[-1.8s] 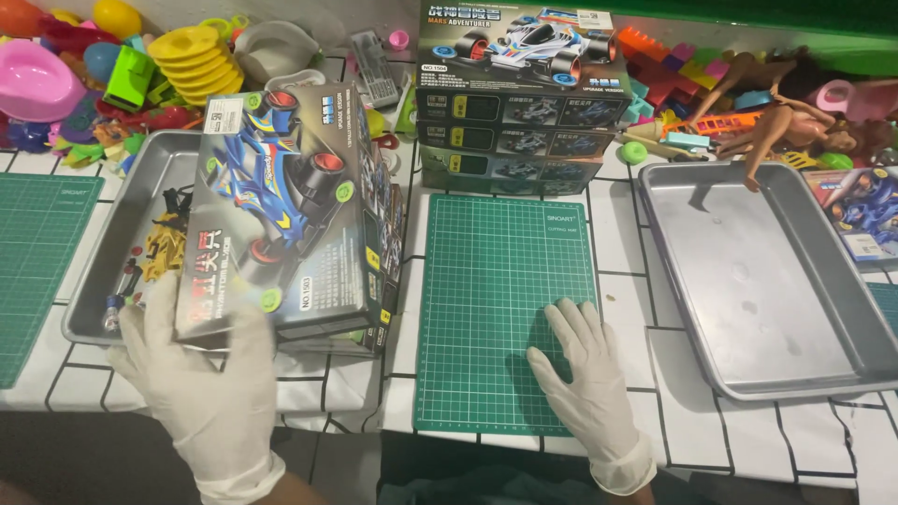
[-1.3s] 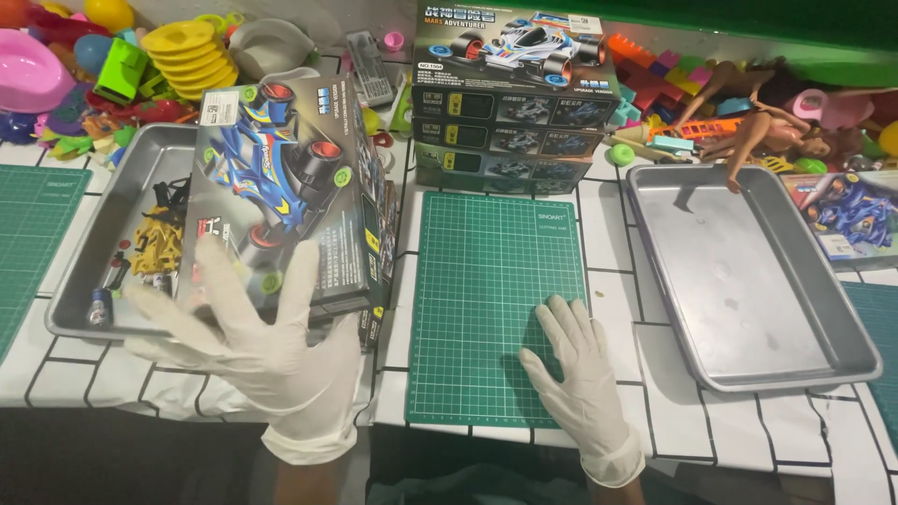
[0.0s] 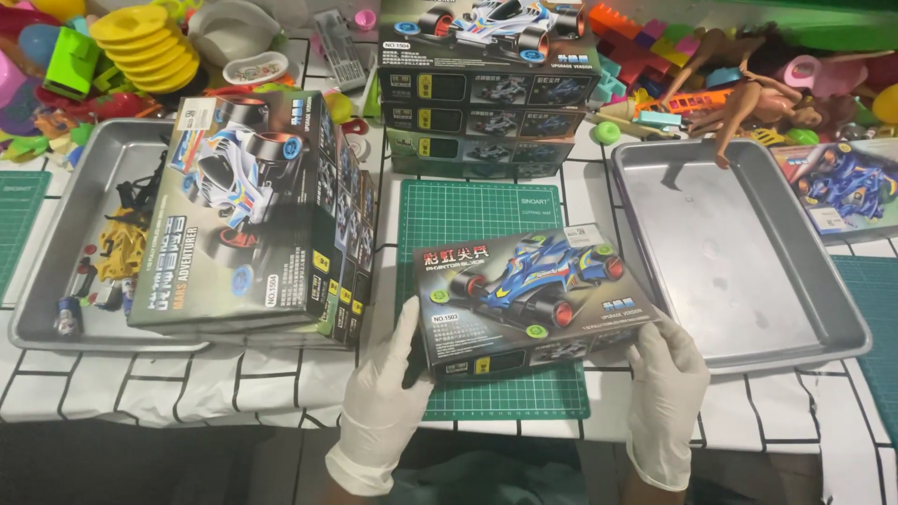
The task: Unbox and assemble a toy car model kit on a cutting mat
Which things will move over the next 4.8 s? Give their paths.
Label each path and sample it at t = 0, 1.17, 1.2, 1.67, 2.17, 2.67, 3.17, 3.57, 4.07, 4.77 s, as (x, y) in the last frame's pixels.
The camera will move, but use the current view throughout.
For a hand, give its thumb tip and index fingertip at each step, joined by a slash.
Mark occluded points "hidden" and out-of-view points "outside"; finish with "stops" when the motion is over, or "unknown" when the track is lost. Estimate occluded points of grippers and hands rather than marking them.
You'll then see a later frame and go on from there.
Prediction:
box lid with blue race car picture: (530, 295) (518, 240) (520, 241) (572, 380) (474, 416) (473, 442) (478, 404) (483, 355) (510, 325) (539, 318)
grey cardboard box base: hidden hidden hidden (503, 254) (503, 254) (499, 262) (540, 226) (549, 307) (511, 314) (538, 308)
black car chassis: hidden hidden hidden (517, 259) (517, 259) (517, 259) (547, 222) (561, 297) (519, 313) (548, 306)
blue car body shell: hidden hidden hidden (458, 275) (458, 275) (458, 275) (484, 237) (493, 329) (455, 336) (479, 331)
white-backed sticker sheet: hidden hidden hidden (451, 235) (451, 235) (451, 235) (477, 198) (476, 275) (449, 284) (477, 271)
left hand: (417, 372)/(411, 305) (446, 300)/(394, 251) (444, 301)/(394, 253) (382, 387)/(398, 327) (383, 473)/(335, 395) (371, 498)/(341, 407) (373, 461)/(355, 381) (405, 382)/(373, 333) (421, 364)/(396, 313) (431, 374)/(410, 302)
right hand: (644, 323)/(648, 310) (605, 309)/(635, 274) (605, 310)/(634, 272) (654, 364)/(679, 333) (603, 373)/(590, 368) (598, 268)/(604, 278) (665, 249)/(646, 245) (688, 305)/(673, 290) (621, 317)/(613, 316) (664, 314)/(648, 287)

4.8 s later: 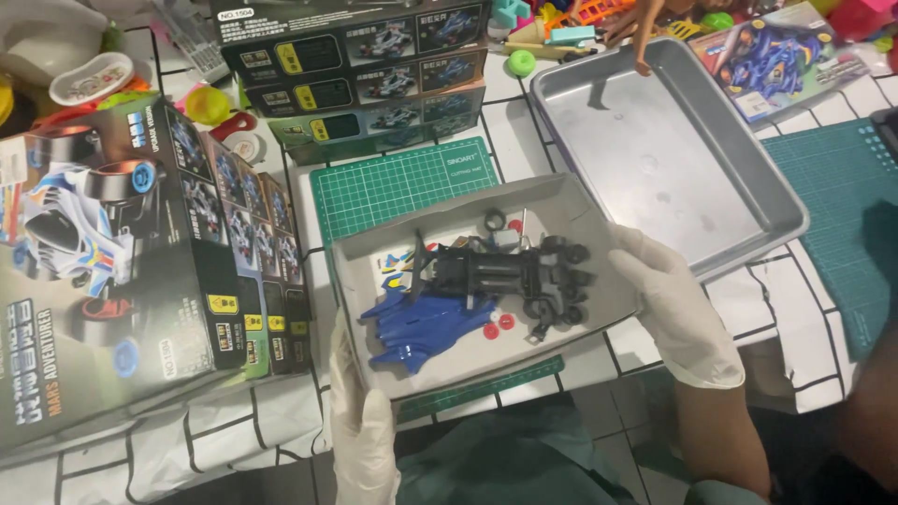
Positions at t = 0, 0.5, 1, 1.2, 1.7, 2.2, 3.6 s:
box lid with blue race car picture: (484, 295) (804, 156) (832, 141) (769, 135) (758, 127) (849, 124) (488, 301)
grey cardboard box base: (480, 285) (802, 150) (817, 137) (749, 151) (744, 133) (826, 130) (480, 301)
black car chassis: (494, 274) (782, 140) (700, 155) (667, 174) stops
blue car body shell: (424, 325) (698, 143) (732, 131) (701, 152) hidden hidden (689, 145)
white-backed sticker sheet: (404, 262) (719, 96) (766, 93) hidden hidden hidden (667, 144)
small silver motor: hidden hidden hidden (632, 156) (599, 165) stops
left hand: (376, 396)/(342, 314) (460, 397)/(432, 336) (462, 397)/(442, 339) (462, 396)/(445, 339) (467, 396)/(449, 339) (465, 397)/(449, 341) (451, 438)/(435, 426)
right hand: (610, 255)/(590, 227) outside (816, 217)/outside (754, 234)/(825, 219) (822, 221)/(853, 229) (807, 246)/(856, 259) (647, 273)/(581, 224)

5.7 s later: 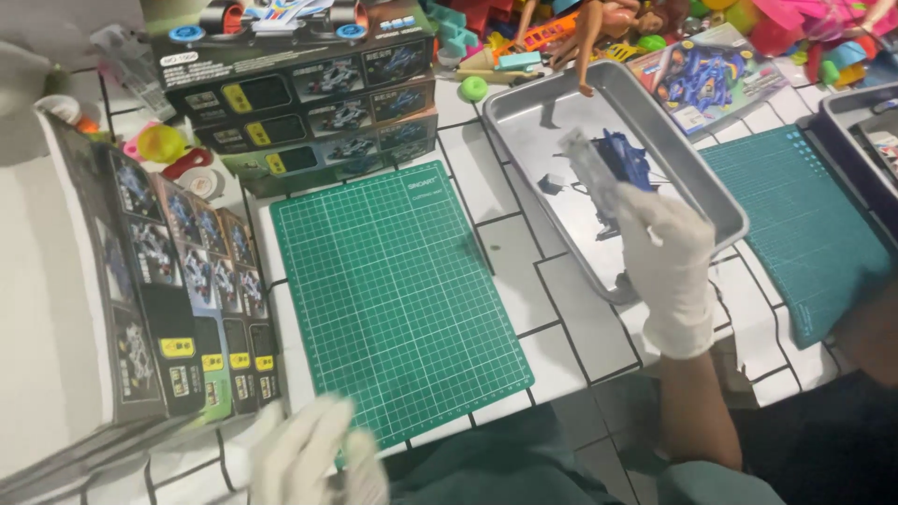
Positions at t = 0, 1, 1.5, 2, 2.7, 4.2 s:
silver metal tray: (613, 175) (613, 175) (613, 175) (573, 237) (573, 245) (573, 245)
black car chassis: (606, 189) (606, 189) (606, 189) (606, 189) (606, 189) (568, 221)
blue car body shell: (627, 159) (627, 159) (627, 159) (627, 159) (651, 198) (611, 282)
white-backed sticker sheet: (592, 171) (0, 383) (87, 388) stops
left hand: (356, 430)/(345, 410) (7, 451)/outside outside/(409, 472) (418, 443)/(403, 383) (417, 443)/(403, 383) (412, 436)/(398, 382)
right hand: (624, 215)/(602, 202) (498, 375)/(476, 336) (593, 299)/(614, 253) (520, 373)/(526, 333) (648, 234)/(659, 262) (577, 179)/(552, 159)

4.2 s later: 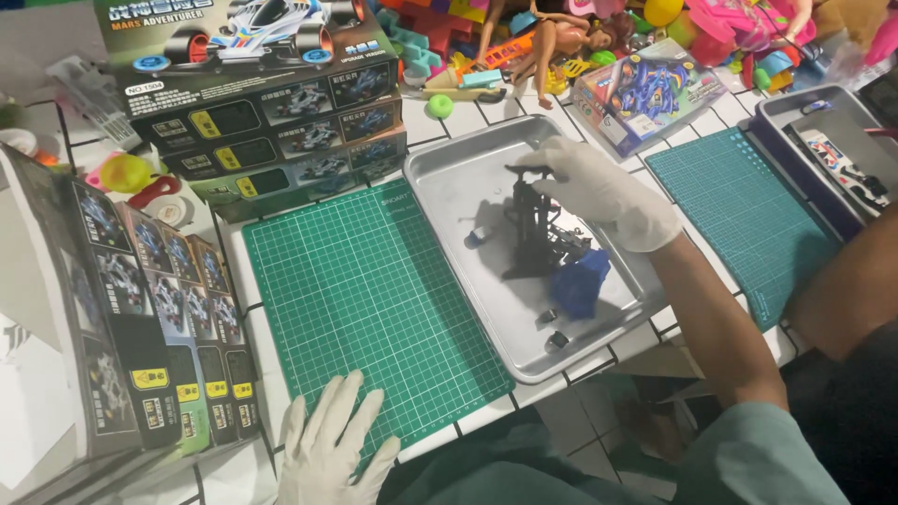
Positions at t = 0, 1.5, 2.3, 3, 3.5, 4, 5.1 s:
black car chassis: (533, 224) (538, 165) (487, 219) (395, 324) (370, 337) stops
blue car body shell: (581, 283) (581, 283) (581, 283) (581, 283) (581, 283) (563, 263) (615, 217)
left hand: (395, 444)/(377, 391) (398, 445)/(379, 391) (409, 417)/(373, 362) (397, 402)/(373, 363) (390, 400)/(372, 376) (376, 418)/(366, 380) (378, 410)/(370, 381)
right hand: (539, 184)/(514, 167) (574, 155)/(552, 132) (527, 185)/(521, 153) (400, 271)/(379, 243) (524, 237)/(512, 213) (561, 306)/(541, 243) (616, 266)/(604, 180)

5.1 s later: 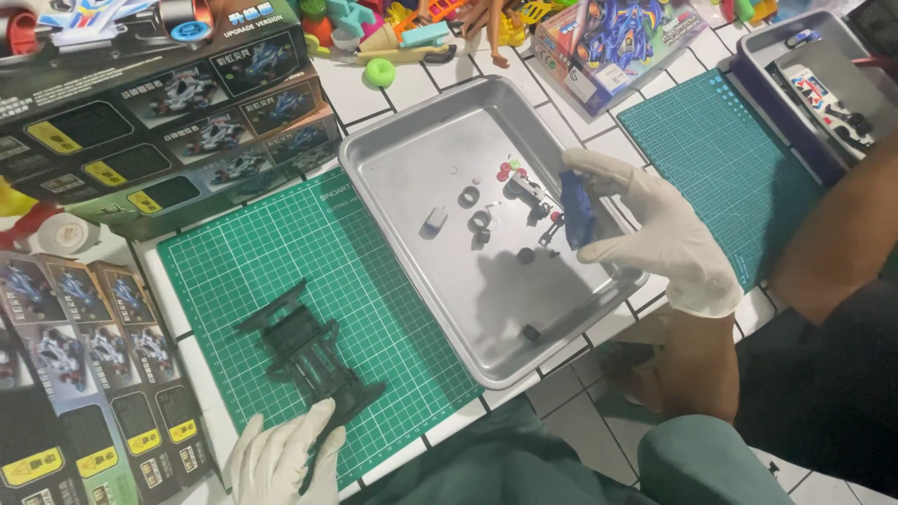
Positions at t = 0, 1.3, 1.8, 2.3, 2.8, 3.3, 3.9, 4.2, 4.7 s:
black car chassis: (309, 358) (309, 358) (309, 358) (309, 358) (309, 358) (309, 358) (309, 358) (309, 358) (338, 382)
blue car body shell: (577, 209) (485, 307) (490, 300) stops
small metal contact strip: hidden hidden hidden hidden (501, 198) (498, 195) (451, 213) (363, 271) (316, 331)
left hand: (339, 431)/(326, 403) (343, 428)/(328, 404) (341, 431)/(329, 407) (341, 433)/(326, 410) (342, 434)/(327, 413) (339, 432)/(328, 409) (335, 447)/(333, 431) (376, 468)/(295, 407) (398, 431)/(281, 373)
right hand: (582, 262)/(565, 160) (495, 350)/(467, 281) (532, 223)/(514, 211) (496, 277)/(473, 238) (502, 208)/(485, 201) (520, 198)/(482, 196) (456, 221)/(450, 207) (378, 274)/(356, 273) (332, 329)/(308, 321)

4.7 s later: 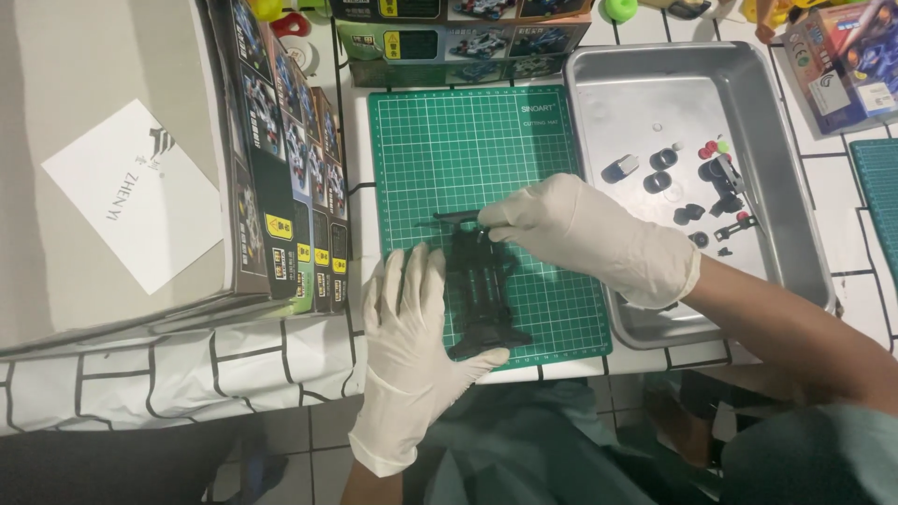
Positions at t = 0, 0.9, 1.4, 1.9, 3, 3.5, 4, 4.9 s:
small metal contact strip: (483, 229) (474, 252) (478, 244) (475, 255) (479, 242) stops
small black plastic cover: (721, 177) (721, 177) (721, 177) (721, 177) (721, 177) (721, 177) (696, 177) (667, 206)
right hand: (501, 233)/(483, 216) (474, 252)/(480, 256) (488, 254)/(477, 231) (484, 253)/(475, 239) (601, 192)/(590, 189) (753, 195)/(753, 181) (709, 185)/(701, 176) (808, 168)/(762, 146)

